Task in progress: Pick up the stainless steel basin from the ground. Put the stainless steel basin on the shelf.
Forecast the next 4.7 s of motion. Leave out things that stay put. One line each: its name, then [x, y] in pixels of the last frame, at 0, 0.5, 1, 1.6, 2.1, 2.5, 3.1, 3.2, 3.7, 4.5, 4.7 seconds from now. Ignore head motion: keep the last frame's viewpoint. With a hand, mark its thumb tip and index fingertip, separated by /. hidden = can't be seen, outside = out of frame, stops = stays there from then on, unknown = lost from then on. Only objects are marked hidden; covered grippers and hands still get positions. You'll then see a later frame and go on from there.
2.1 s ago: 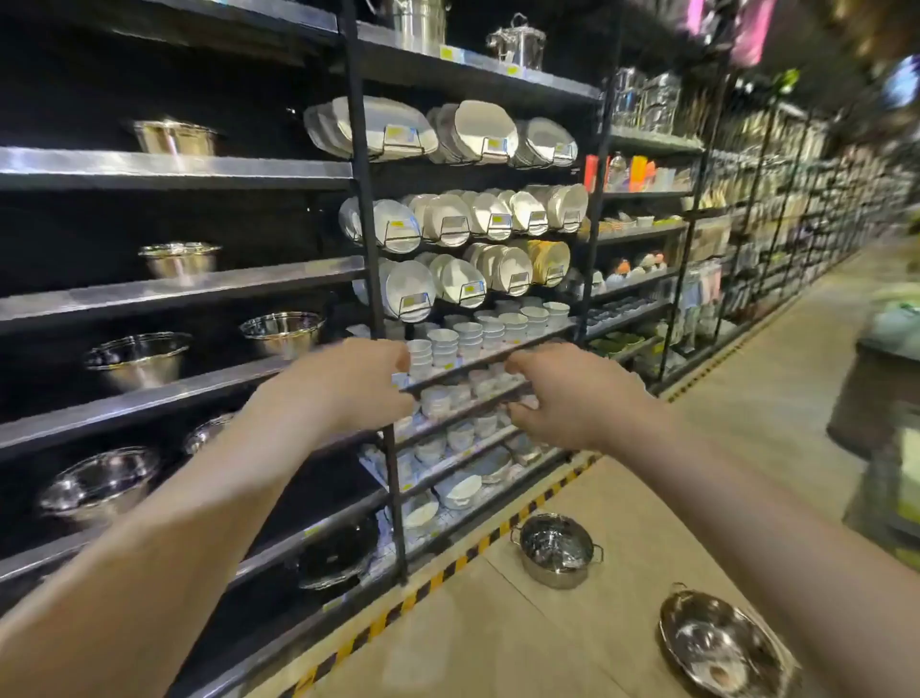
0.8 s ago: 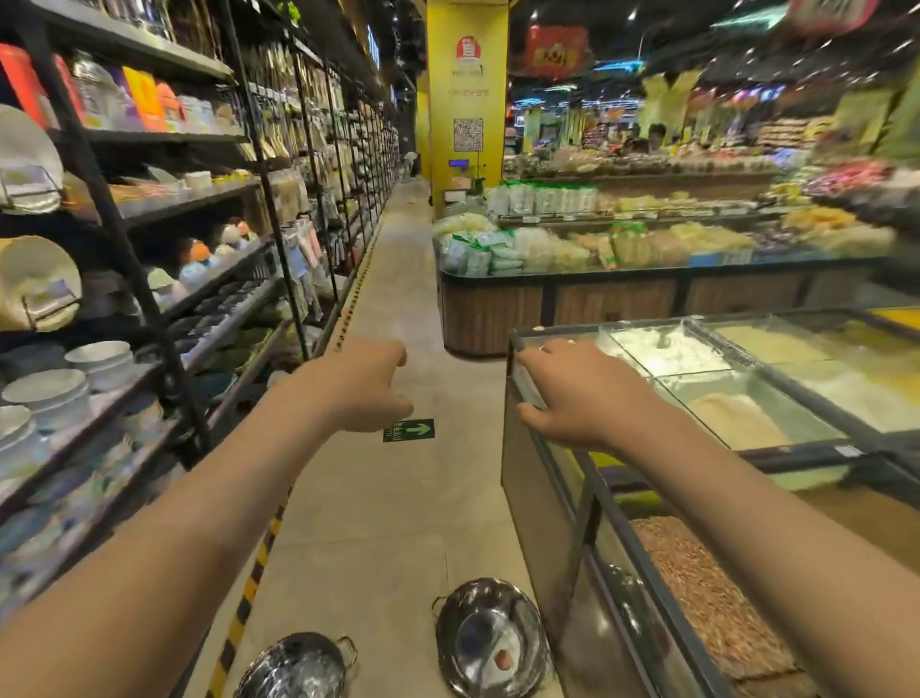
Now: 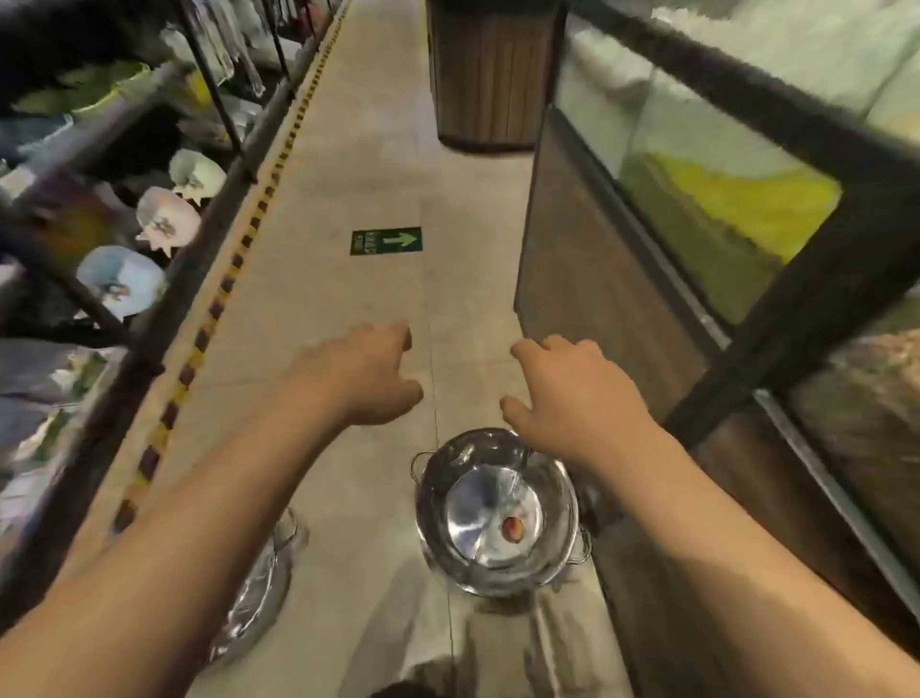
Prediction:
divided steel basin with label: [497, 512] [490, 517] [468, 525] [468, 531] [456, 505] [421, 468] hidden hidden hidden hidden hidden
left hand: [419, 384]/[407, 339] [446, 529]/[437, 503] [439, 583]/[420, 557] [418, 527]/[389, 497] [398, 487]/[365, 472] [319, 429]/[263, 414] unknown
right hand: [504, 391]/[517, 352] [527, 539]/[537, 524] [521, 554]/[517, 519] [514, 531]/[538, 490] [508, 489]/[538, 455] [508, 424]/[556, 380] unknown

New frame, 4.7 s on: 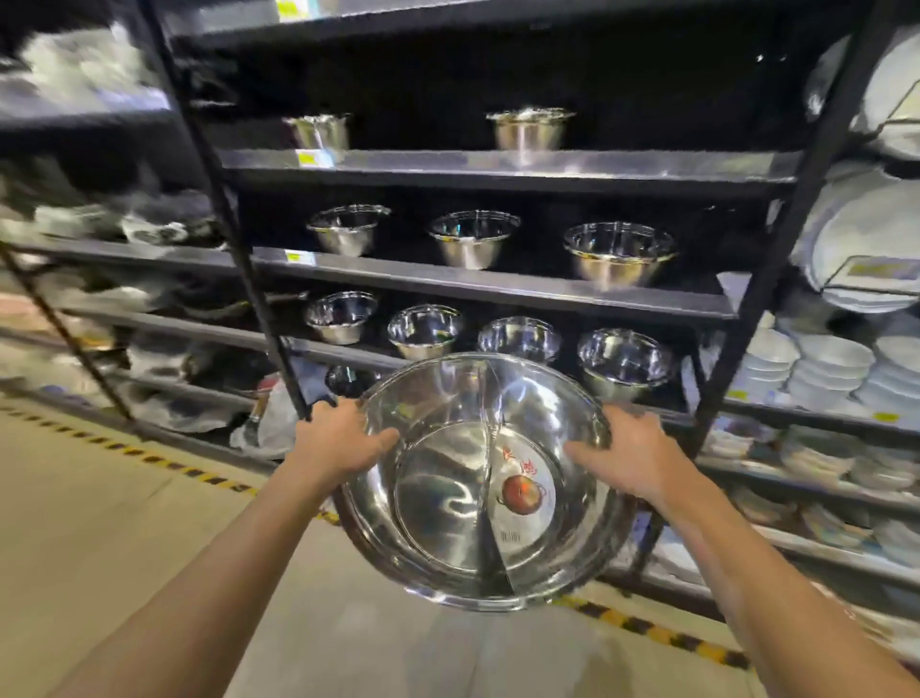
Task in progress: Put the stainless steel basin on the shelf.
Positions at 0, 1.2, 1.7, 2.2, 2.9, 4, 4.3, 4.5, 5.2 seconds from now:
divided steel basin with label: [484, 479] [378, 357] [369, 422] [408, 533] [435, 525] [434, 507] [440, 491] [440, 487] [426, 454]
left hand: [398, 426]/[362, 419] [371, 354]/[353, 356] [368, 423]/[356, 417] [393, 528]/[381, 520] [424, 504]/[414, 498] [436, 515]/[431, 503] [437, 504]/[431, 497] [437, 505]/[430, 492] [424, 469]/[421, 460]
right hand: [560, 443]/[587, 430] [472, 381]/[515, 376] [458, 456]/[498, 456] [462, 560]/[489, 553] [485, 527]/[505, 520] [457, 525]/[482, 517] [461, 513]/[476, 513] [465, 512]/[478, 508] [457, 484]/[467, 480]

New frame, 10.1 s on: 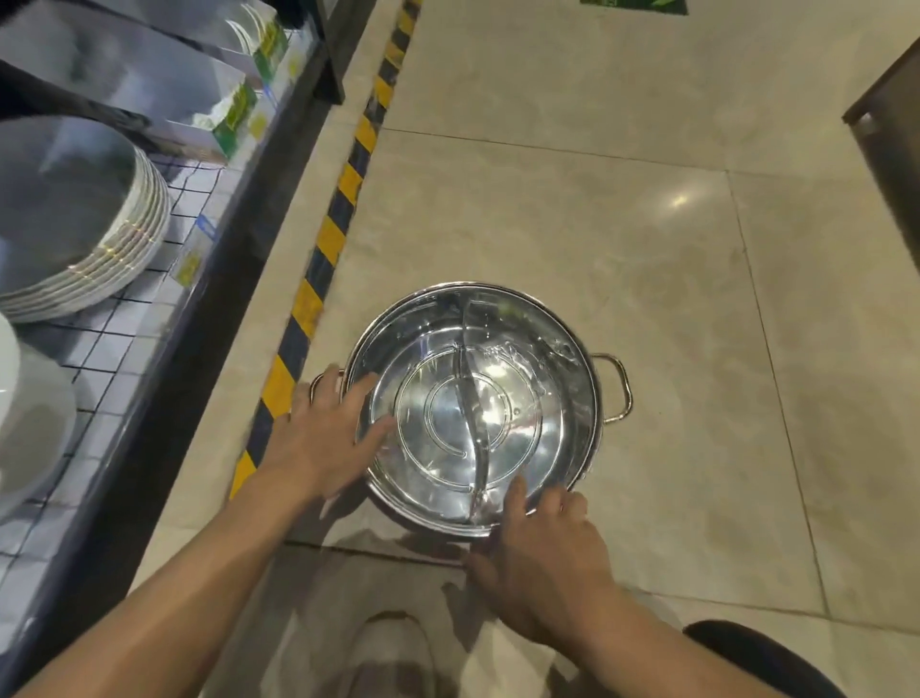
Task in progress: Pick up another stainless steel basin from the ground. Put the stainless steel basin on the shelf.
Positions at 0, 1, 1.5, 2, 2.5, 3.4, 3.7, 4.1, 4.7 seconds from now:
straight-sided divided steel pot: [471, 407] [491, 421] hidden hidden hidden hidden hidden hidden hidden
left hand: [391, 414]/[370, 369] [392, 383]/[338, 331] unknown
right hand: [465, 545]/[518, 469] [589, 394]/[617, 338] unknown

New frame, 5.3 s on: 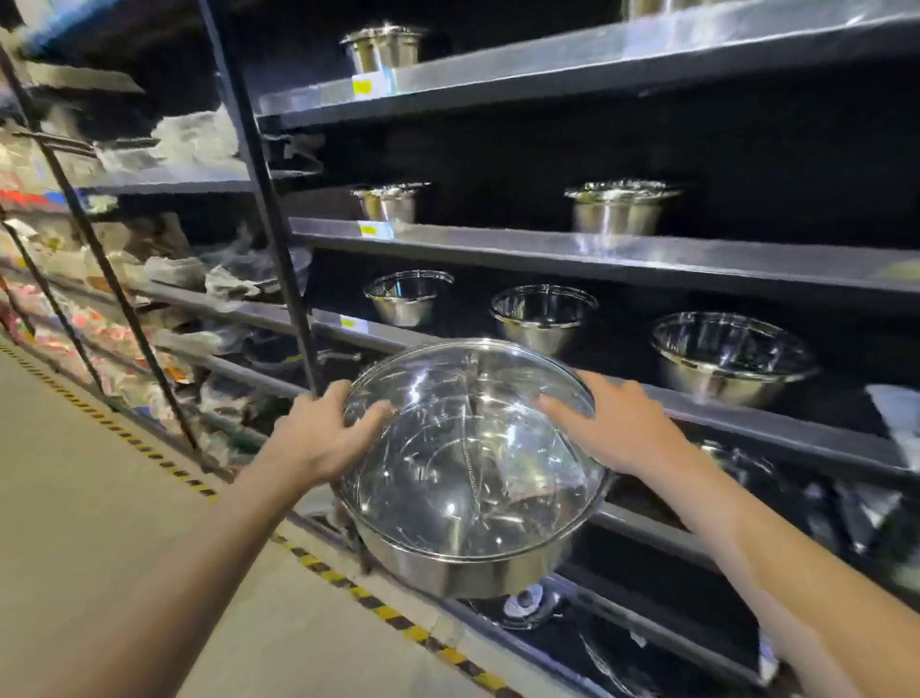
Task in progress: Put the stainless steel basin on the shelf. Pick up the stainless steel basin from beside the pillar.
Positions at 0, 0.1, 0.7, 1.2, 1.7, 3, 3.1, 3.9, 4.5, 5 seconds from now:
straight-sided divided steel pot: [471, 463] [479, 468] [616, 622] outside outside [607, 646] [611, 642] [629, 589] [639, 576] [639, 576]
left hand: [391, 400]/[350, 387] [413, 400]/[381, 379] [549, 529]/[521, 493] [569, 657]/[545, 614] [581, 644]/[563, 604] [602, 640]/[568, 580] [609, 653]/[574, 585] [619, 597]/[589, 556] [591, 562]/[582, 533] [536, 447]/[523, 420]
right hand: [537, 398]/[574, 370] [556, 411]/[605, 384] [714, 601]/[782, 584] outside outside/[723, 689] [647, 683]/[691, 666] [626, 679]/[675, 665] [644, 615]/[678, 642] [678, 610]/[690, 604] [621, 457]/[637, 453]

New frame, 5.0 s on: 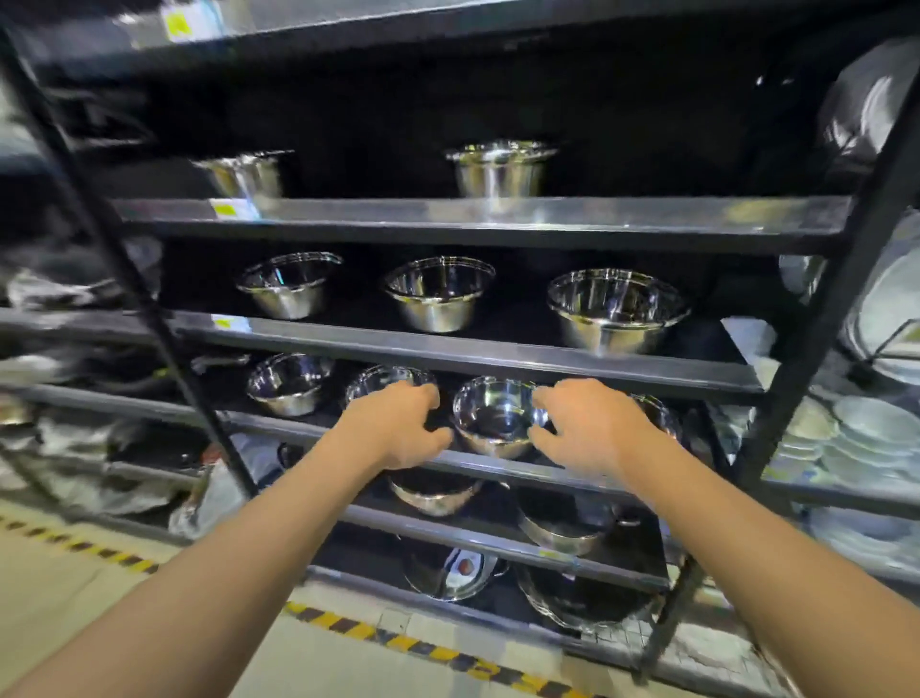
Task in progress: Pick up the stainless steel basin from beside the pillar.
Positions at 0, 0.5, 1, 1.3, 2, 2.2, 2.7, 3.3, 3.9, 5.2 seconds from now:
left hand: [450, 431]/[432, 403] [54, 481]/[23, 451] outside unknown
right hand: [533, 424]/[546, 416] [127, 456]/[142, 394] outside unknown

